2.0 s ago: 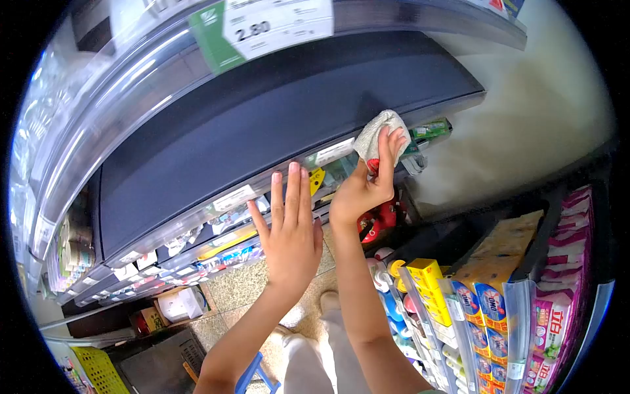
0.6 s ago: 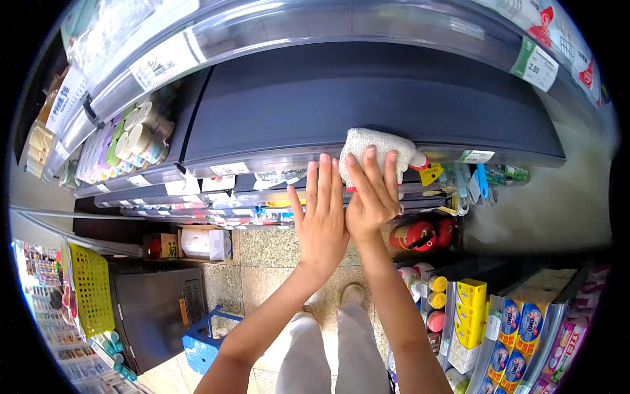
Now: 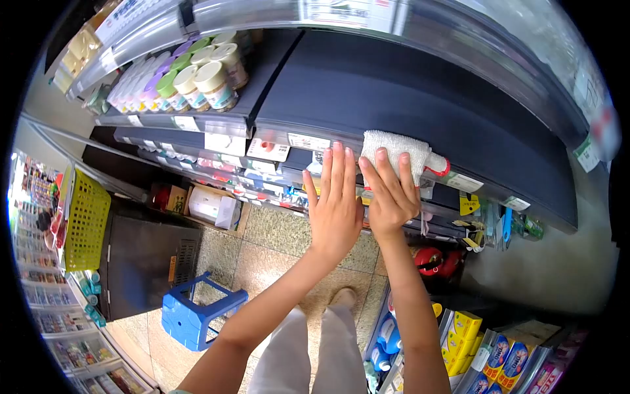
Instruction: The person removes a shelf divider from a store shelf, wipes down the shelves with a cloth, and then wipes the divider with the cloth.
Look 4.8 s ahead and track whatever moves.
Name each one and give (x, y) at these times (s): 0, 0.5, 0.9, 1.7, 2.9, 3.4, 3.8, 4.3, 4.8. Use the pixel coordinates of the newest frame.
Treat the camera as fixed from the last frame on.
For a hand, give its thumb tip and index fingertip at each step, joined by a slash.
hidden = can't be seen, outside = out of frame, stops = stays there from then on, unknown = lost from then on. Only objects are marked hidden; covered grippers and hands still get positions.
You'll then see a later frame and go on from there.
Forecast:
white cloth with red trim: (398, 158) (335, 140) (275, 125) (280, 104) (306, 43) (309, 47) (308, 107) (342, 100) (373, 43)
left hand: (358, 199)/(344, 152) (315, 185)/(288, 141) (310, 185)/(282, 144) (342, 176)/(286, 129) (352, 168)/(290, 127) (348, 168)/(287, 126) (361, 169)/(294, 128) (379, 177)/(319, 132) (390, 185)/(335, 136)
right hand: (366, 174)/(363, 159) (308, 166)/(299, 148) (282, 140)/(256, 128) (313, 109)/(266, 118) (309, 43)/(298, 42) (313, 46)/(303, 44) (324, 128)/(302, 121) (361, 115)/(334, 113) (378, 44)/(367, 39)

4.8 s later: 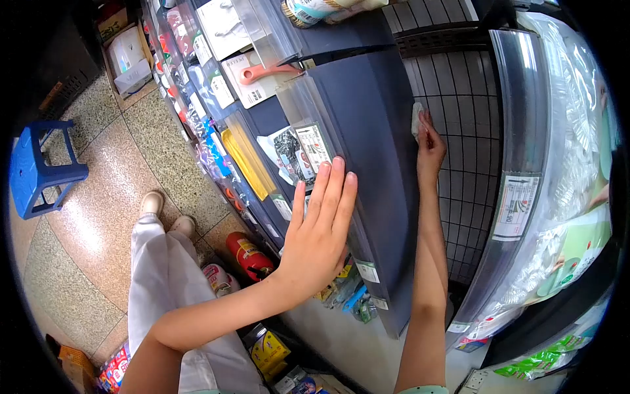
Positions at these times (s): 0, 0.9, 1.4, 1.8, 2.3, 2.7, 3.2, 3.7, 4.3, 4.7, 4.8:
white cloth with red trim: (418, 120) (383, 196) (420, 158) (422, 167) (397, 240) (409, 207) (430, 184) (430, 233) (428, 266) (425, 280) (425, 279)
left hand: (333, 241)/(346, 175) (339, 264)/(358, 214) (339, 263)/(360, 213) (331, 261)/(361, 213) (337, 282)/(373, 247) (351, 288)/(382, 255) (359, 290)/(390, 264) (359, 304)/(395, 283) (356, 305)/(398, 297) stops
right hand: (420, 126)/(418, 112) (373, 223)/(368, 205) (422, 166)/(422, 152) (422, 175)/(423, 164) (381, 260)/(385, 243) (406, 219)/(407, 203) (437, 183)/(450, 177) (438, 229)/(449, 229) (431, 264)/(435, 260) (431, 280)/(434, 279) (432, 281)/(434, 280)

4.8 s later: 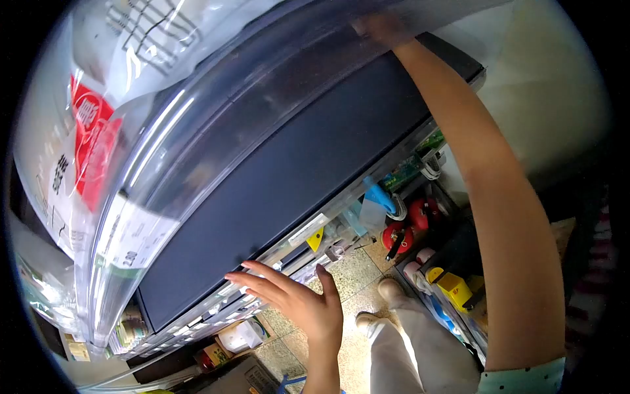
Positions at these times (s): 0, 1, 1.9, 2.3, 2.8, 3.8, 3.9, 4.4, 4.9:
white cloth with red trim: (362, 28) (171, 247) (373, 46) (394, 49) (211, 198) (446, 68) (445, 80) (247, 185) (285, 130)
left hand: (314, 267)/(247, 259) (293, 310)/(219, 306) (328, 291)/(255, 278) unknown
right hand: (358, 17)/(360, 9) (172, 257)/(173, 252) (378, 48)/(366, 39) (389, 47)/(386, 45) (210, 216)/(209, 220) (418, 67)/(422, 62) (402, 75)/(407, 72) (229, 231)/(232, 221) (287, 136)/(272, 130)

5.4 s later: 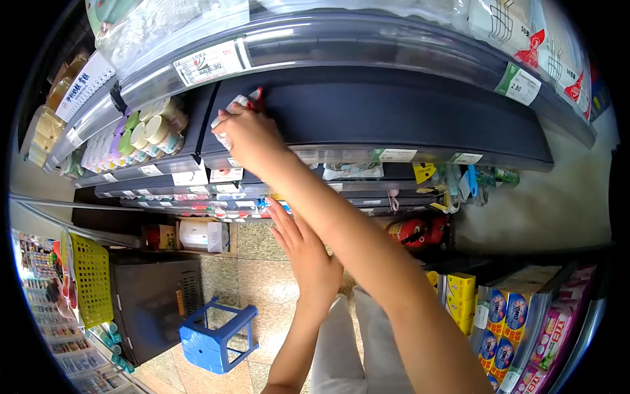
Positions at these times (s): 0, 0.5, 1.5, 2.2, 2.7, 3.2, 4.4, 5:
white cloth with red trim: (236, 114) (471, 117) (327, 109) (329, 79) (211, 110) (217, 130) (216, 85) (242, 69)
left hand: (339, 234)/(287, 197) (321, 243)/(267, 210) (294, 248)/(235, 222) (283, 253)/(225, 229) (266, 255)/(210, 233) (262, 255)/(208, 235) unknown
right hand: (232, 140)/(215, 132) (474, 122)/(466, 107) (329, 118)/(310, 109) (294, 106)/(315, 69) (197, 143)/(199, 112) (230, 141)/(214, 139) (220, 90)/(209, 88) (246, 74)/(237, 67)

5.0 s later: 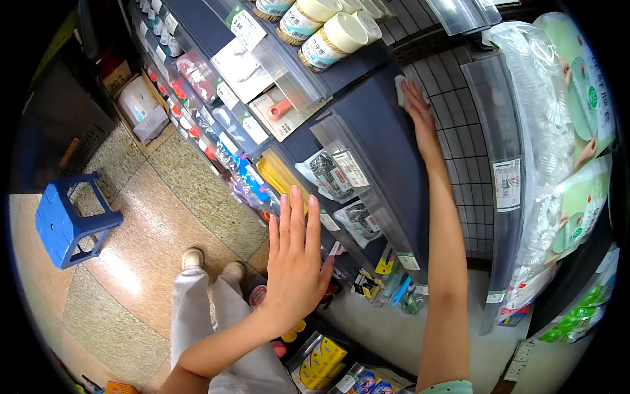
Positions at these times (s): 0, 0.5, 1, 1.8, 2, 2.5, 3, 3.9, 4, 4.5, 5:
white cloth with red trim: (405, 92) (399, 175) (420, 124) (422, 218) (424, 214) (441, 165) (441, 204) (444, 229) (449, 218) (454, 230) (440, 266)
left hand: (325, 259)/(312, 199) (360, 280)/(357, 225) (365, 290)/(363, 240) unknown
right hand: (405, 101)/(401, 82) (403, 213)/(387, 176) (427, 136)/(419, 115) (426, 248)/(411, 219) (432, 237)/(414, 214) (448, 174)/(441, 157) (440, 218)/(436, 196) (452, 242)/(438, 228) (456, 227)/(445, 212) (458, 236)/(456, 222) (440, 282)/(433, 269)

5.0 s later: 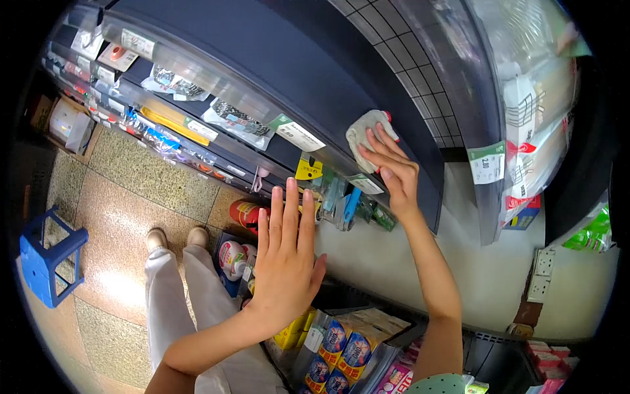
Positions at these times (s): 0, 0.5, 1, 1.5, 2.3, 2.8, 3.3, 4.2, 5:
white cloth with red trim: (370, 138) (359, 107) (394, 160) (428, 197) (393, 130) (214, 1) outside hidden hidden
left hand: (317, 259)/(306, 192) (315, 259)/(307, 190) (317, 264)/(315, 195) (296, 249)/(287, 164) (312, 263)/(312, 191) (208, 234)/(163, 140) (82, 214)/(30, 138) unknown
right hand: (379, 164)/(361, 146) (361, 118)/(350, 105) (388, 155)/(387, 152) (426, 185)/(428, 194) (373, 130)/(381, 114) (173, 23)/outside (115, 6)/outside unknown

